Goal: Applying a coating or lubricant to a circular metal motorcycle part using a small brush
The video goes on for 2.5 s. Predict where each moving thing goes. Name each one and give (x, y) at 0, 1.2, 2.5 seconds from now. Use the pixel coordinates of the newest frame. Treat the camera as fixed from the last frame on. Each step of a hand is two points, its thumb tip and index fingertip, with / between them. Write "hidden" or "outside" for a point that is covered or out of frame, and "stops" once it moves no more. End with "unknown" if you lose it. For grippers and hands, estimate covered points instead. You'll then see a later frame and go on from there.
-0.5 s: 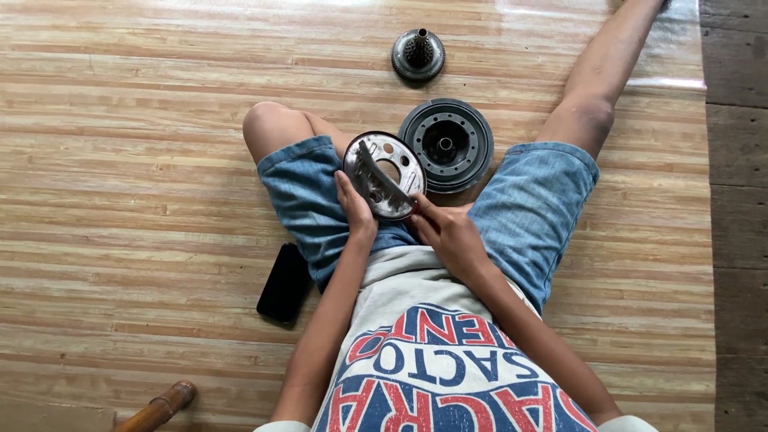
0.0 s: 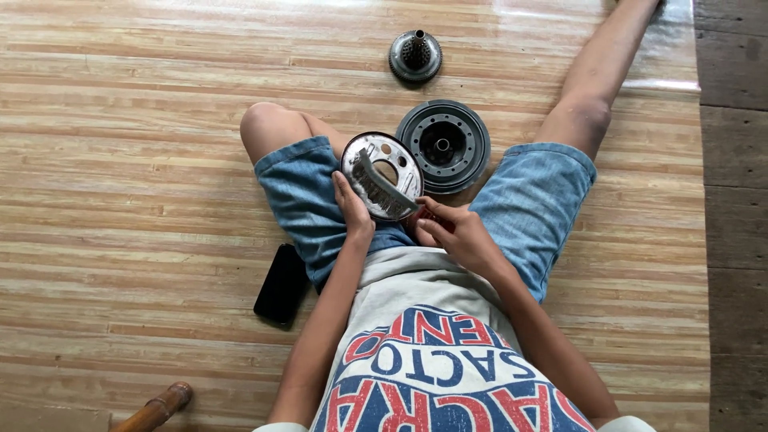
wire brush with red handle: (400, 198) (382, 196) (383, 202)
left hand: (337, 170)/(332, 169) (390, 162)/(344, 162) (391, 169)/(347, 167)
right hand: (418, 223)/(420, 197) (739, 249)/(741, 220) (551, 193)/(582, 165)

